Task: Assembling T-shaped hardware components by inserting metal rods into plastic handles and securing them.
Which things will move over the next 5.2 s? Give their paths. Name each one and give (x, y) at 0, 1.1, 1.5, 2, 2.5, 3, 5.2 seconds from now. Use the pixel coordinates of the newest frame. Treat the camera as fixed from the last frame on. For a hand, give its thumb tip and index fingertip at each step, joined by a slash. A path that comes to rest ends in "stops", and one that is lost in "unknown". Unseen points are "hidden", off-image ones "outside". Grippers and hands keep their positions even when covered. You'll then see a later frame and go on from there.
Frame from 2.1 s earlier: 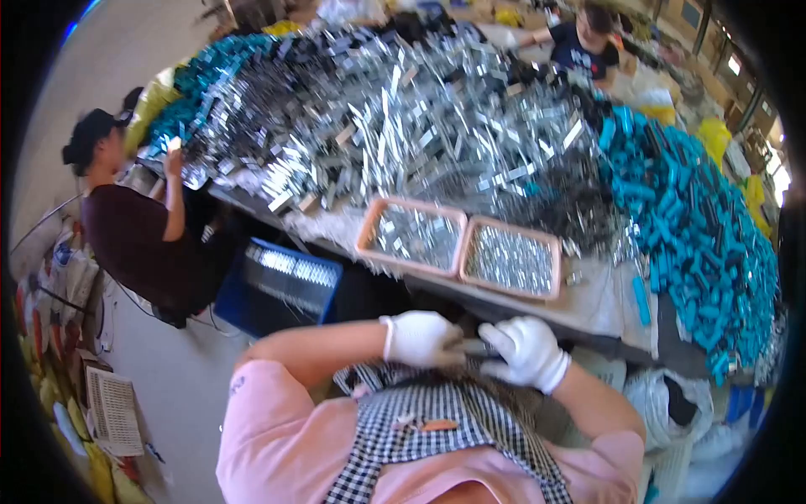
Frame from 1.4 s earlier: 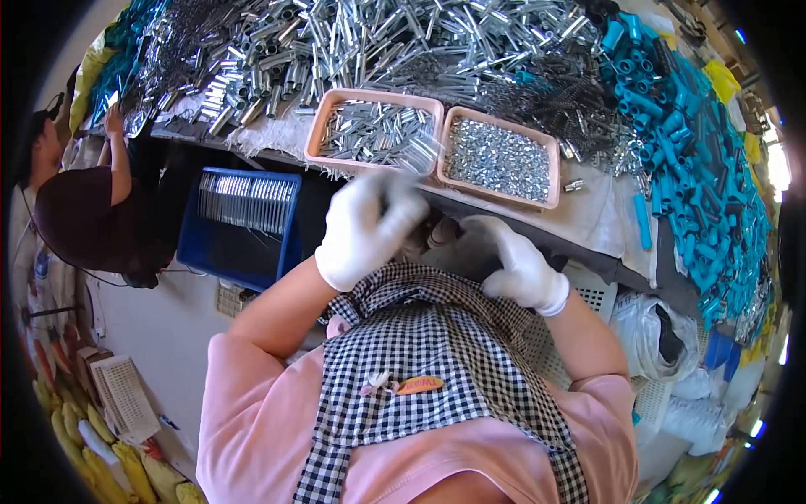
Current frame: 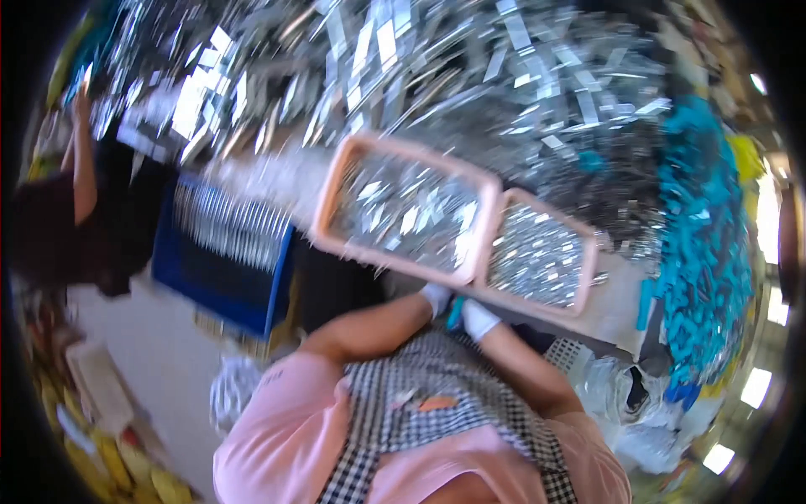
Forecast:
teal T-handle with metal shaft: (455, 312) (463, 323) (493, 382) (505, 376) hidden hidden hidden
left hand: (461, 277)/(466, 282) (435, 274)/(446, 294) (487, 309)/(505, 311) (539, 269)/(557, 253) (535, 281)/(545, 262) (545, 285)/(556, 264) (532, 283)/(548, 278)
right hand: (469, 281)/(462, 278) (462, 320)/(464, 297) (510, 419)/(494, 374) (505, 380)/(504, 382) (509, 345)/(515, 340) (569, 349)/(570, 346) (526, 339)/(532, 319)

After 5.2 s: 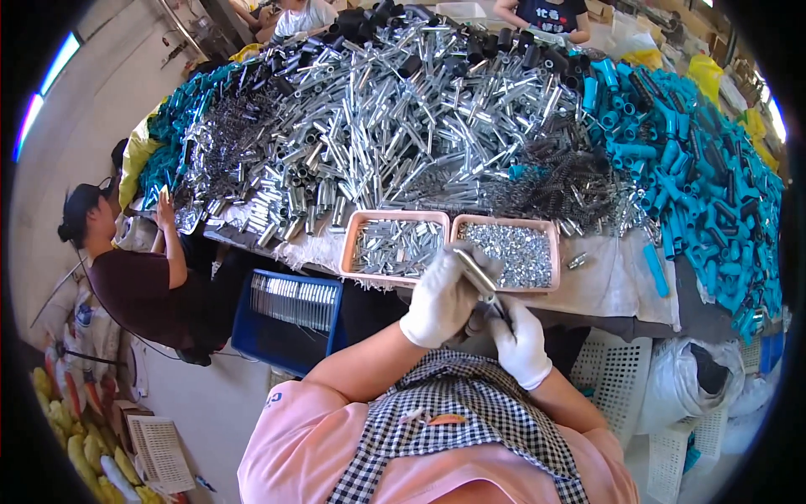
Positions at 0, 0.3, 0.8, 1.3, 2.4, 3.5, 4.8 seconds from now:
shiny metal tube assembly: (480, 281) (511, 326) (538, 279) (523, 257) (510, 199) (529, 210) (523, 213)
left hand: (451, 256)/(472, 251) (461, 276)/(489, 240) (412, 185)/(403, 178) (422, 201)/(417, 195) (459, 206)/(454, 200) (476, 243)/(468, 224) (486, 215)/(483, 221)
right hand: (496, 318)/(495, 299) (486, 342)/(496, 312) (543, 280)/(524, 291) (522, 288)/(514, 273) (484, 218)/(487, 221) (498, 223)/(499, 224) (504, 231)/(504, 224)

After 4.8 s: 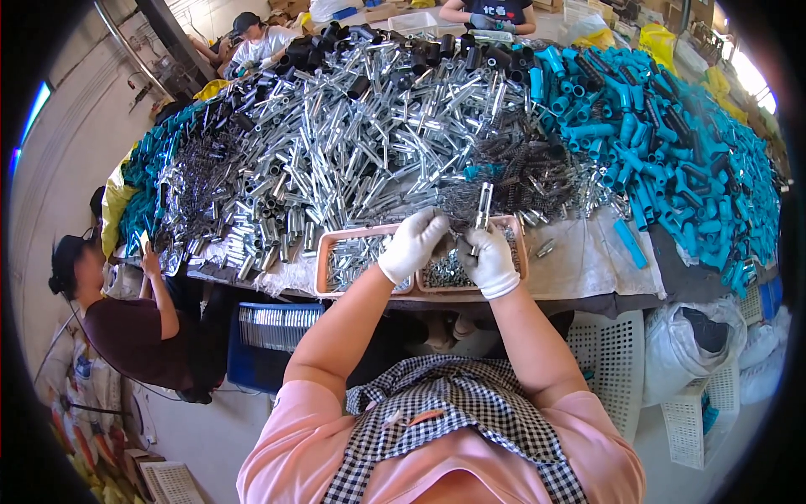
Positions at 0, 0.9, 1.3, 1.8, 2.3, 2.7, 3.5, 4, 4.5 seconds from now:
shiny metal tube assembly: (484, 212) (493, 215) stops
left hand: (446, 219)/(446, 225) (449, 239)/(438, 226) (443, 229)/(437, 215) (450, 245)/(441, 214) (429, 231)/(442, 237) (433, 236)/(440, 225) (440, 253)/(439, 224) (442, 247)/(432, 228) (441, 245)/(434, 238)

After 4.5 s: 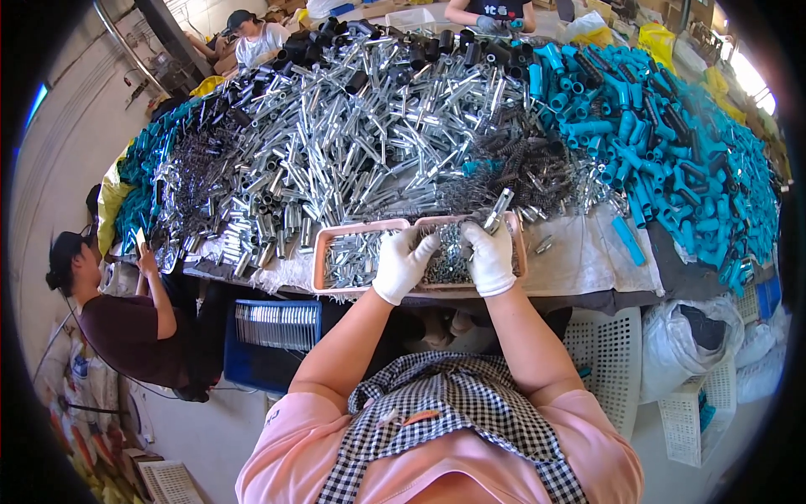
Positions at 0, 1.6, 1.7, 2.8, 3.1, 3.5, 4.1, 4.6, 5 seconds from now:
shiny metal tube assembly: (497, 212) (494, 213) (494, 213) (486, 224) (476, 218) (464, 222) (458, 211) (473, 213) (475, 221)
left hand: (440, 241)/(432, 234) (433, 224)/(424, 222) (430, 223)/(424, 226) (405, 212)/(411, 203) (407, 213)/(413, 201) (399, 208)/(400, 229) (401, 201)/(403, 185) (409, 224)/(405, 204) (435, 262)/(438, 247)
right hand: (465, 225)/(469, 222) (465, 225)/(466, 220) (465, 225)/(466, 219) (478, 240)/(459, 209) (461, 243)/(445, 216) (440, 239)/(453, 218) (451, 226)/(439, 219) (449, 239)/(469, 204) (467, 233)/(462, 247)

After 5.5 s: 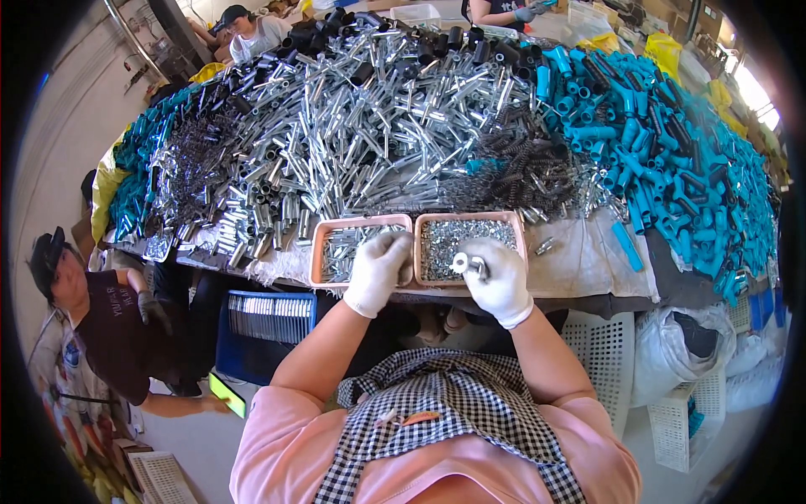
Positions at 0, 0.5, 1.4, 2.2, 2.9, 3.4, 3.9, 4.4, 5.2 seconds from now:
shiny metal tube assembly: (469, 263) (474, 175) (479, 228) (494, 227) (497, 232) (490, 249) (469, 261) (502, 221) (445, 310)
left hand: (404, 238)/(413, 240) (416, 241)/(407, 212) (458, 238)/(451, 218) (465, 228)/(467, 226) (458, 226)/(455, 217) (447, 225)/(445, 244) (432, 233)/(441, 239) (359, 239)/(367, 230) (413, 332)/(413, 302)
right hand: (466, 265)/(467, 252) (458, 191)/(459, 178) (469, 246)/(480, 230) (478, 257)/(474, 230) (485, 246)/(478, 232) (473, 252)/(482, 239) (476, 261)/(469, 246) (510, 227)/(500, 231) (465, 317)/(463, 302)

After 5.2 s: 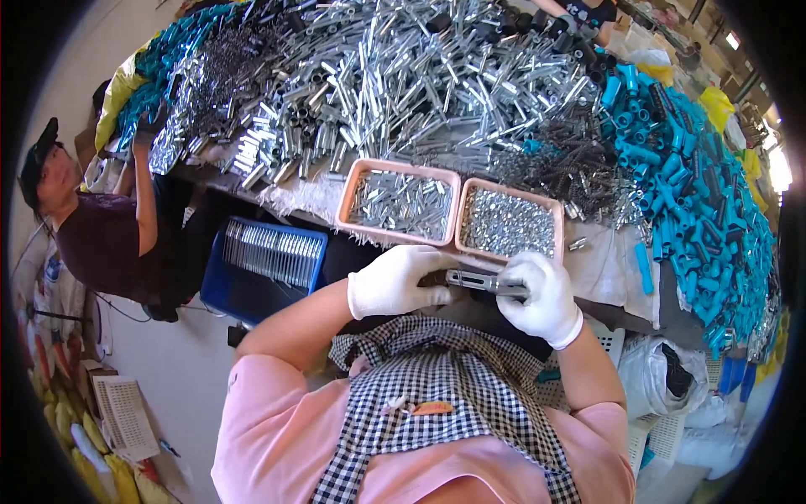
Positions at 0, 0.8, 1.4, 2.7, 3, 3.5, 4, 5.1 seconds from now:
shiny metal tube assembly: (485, 282) (430, 304) (437, 304) (430, 304) (420, 285) (416, 277) (414, 281) (423, 289)
left hand: (447, 297)/(452, 266) (431, 322)/(431, 310) (437, 321)/(422, 301) (401, 280)/(392, 265) (306, 254)/(304, 256) (307, 282)/(305, 284) (301, 261)/(297, 262) (287, 253)/(283, 255)
right hand: (502, 293)/(507, 278) (452, 311)/(442, 296) (442, 315)/(428, 274) (423, 317)/(424, 297) (424, 301)/(427, 279) (418, 297)/(423, 274) (414, 300)/(417, 278) (421, 306)/(428, 288)

